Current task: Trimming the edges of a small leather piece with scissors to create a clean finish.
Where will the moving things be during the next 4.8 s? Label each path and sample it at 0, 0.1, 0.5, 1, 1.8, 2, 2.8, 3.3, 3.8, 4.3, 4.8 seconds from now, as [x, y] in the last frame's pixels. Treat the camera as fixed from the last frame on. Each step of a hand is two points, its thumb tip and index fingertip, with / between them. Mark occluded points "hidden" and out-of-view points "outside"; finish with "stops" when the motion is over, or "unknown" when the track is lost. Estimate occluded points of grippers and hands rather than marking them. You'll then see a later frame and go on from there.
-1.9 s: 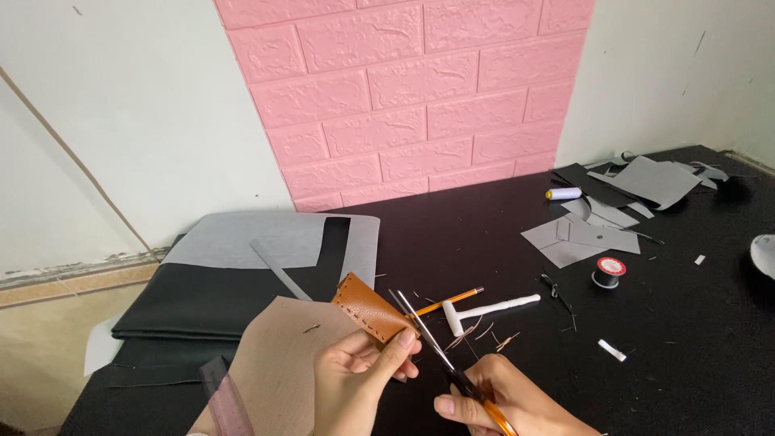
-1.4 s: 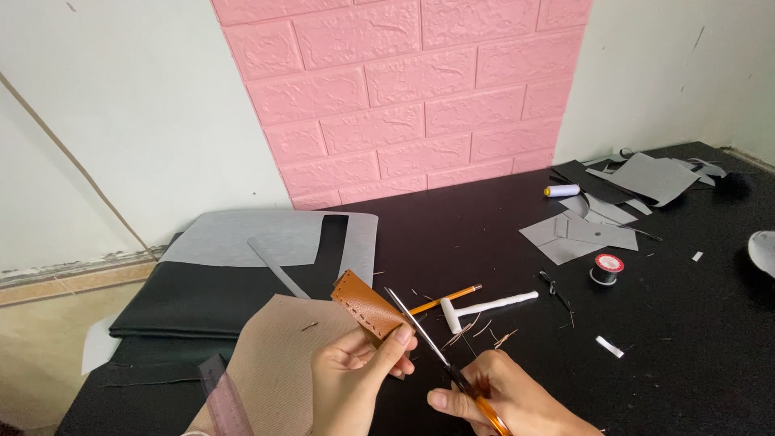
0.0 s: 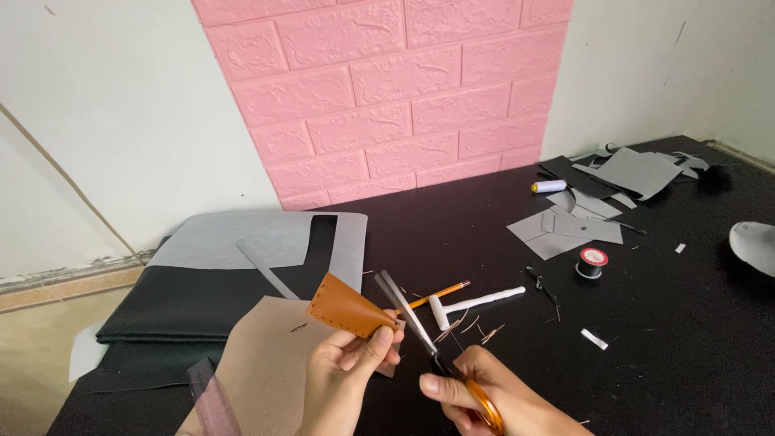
small brown stitched leather card holder: [348, 308] [356, 311] [376, 315] [397, 312] [398, 327] [390, 320] [416, 319] [423, 308] [423, 317] [392, 335] [415, 341]
scissors with amber and black handles: [430, 348] [448, 329] [482, 298] [489, 296] [489, 298] [492, 297] [515, 283] [533, 279] [505, 356] [521, 288] [517, 287]
left hand: [388, 330]/[397, 321] [393, 334]/[400, 315] [413, 345]/[397, 304] [428, 353]/[417, 315] [375, 321]/[387, 332] [369, 318]/[380, 323] [370, 321]/[401, 336] [360, 321]/[384, 303] [429, 369]/[439, 353] [393, 324]/[419, 336] [415, 340]/[424, 335]
right hand: [417, 380]/[471, 427] [427, 356]/[458, 410] [438, 331]/[436, 354] [431, 351]/[435, 351] [433, 353]/[443, 355] [438, 351]/[432, 349] [453, 319]/[466, 338] [464, 313]/[471, 323] [435, 373]/[427, 364] [459, 312]/[445, 320] [453, 320]/[461, 339]

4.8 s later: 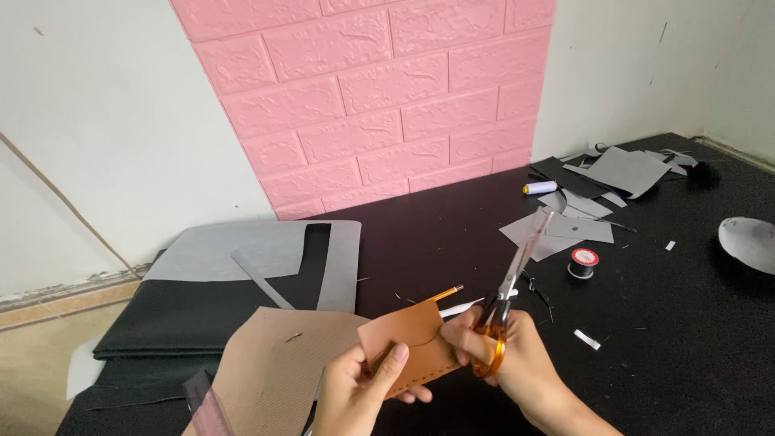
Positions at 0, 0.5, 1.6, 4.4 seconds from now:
small brown stitched leather card holder: [407, 348] [396, 316] [371, 305] [353, 321]
scissors with amber and black handles: [505, 291] [506, 278] [406, 267] [419, 229]
left hand: [406, 346]/[416, 341] [386, 339]/[377, 350] [354, 335]/[351, 318] [344, 345]/[352, 355]
right hand: [443, 326]/[452, 344] [456, 293]/[460, 323] [380, 296]/[399, 303] [388, 283]/[399, 296]

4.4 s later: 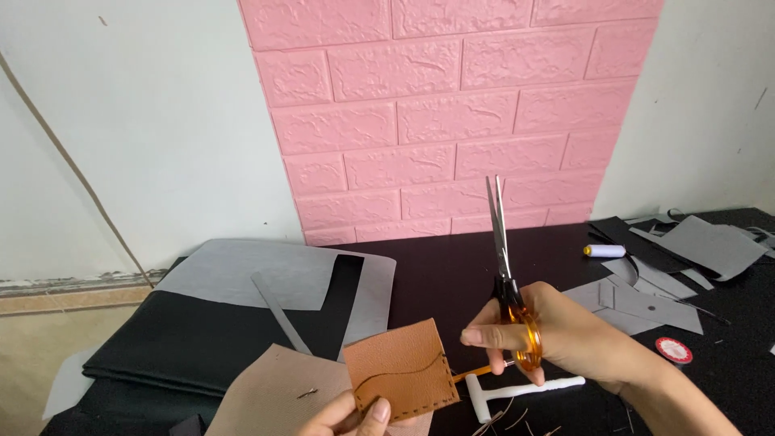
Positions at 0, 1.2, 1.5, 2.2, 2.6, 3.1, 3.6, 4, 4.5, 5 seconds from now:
small brown stitched leather card holder: [400, 371] [424, 376] [433, 395] [410, 375] [405, 399] [407, 398] [410, 394] [411, 379] [404, 390] [400, 388]
scissors with amber and black handles: [505, 274] [497, 280] [537, 265] [485, 301] [466, 321] [474, 316] [479, 310] [490, 298] [482, 303] [484, 305]
left hand: [388, 400]/[394, 413] [410, 421]/[412, 396] [399, 417]/[399, 418] [386, 399]/[366, 360] [400, 401]/[383, 374] [388, 404]/[378, 377] [390, 408]/[381, 372] [382, 403]/[371, 373] [390, 399]/[386, 391] [384, 394]/[382, 389]
right hand: [461, 336]/[470, 354] [447, 336]/[496, 368] [463, 323]/[458, 326] [417, 349]/[452, 373] [397, 381]/[406, 398] [405, 380]/[417, 396] [410, 374]/[420, 393] [421, 356]/[435, 376] [415, 362]/[428, 385] [411, 369]/[427, 380]

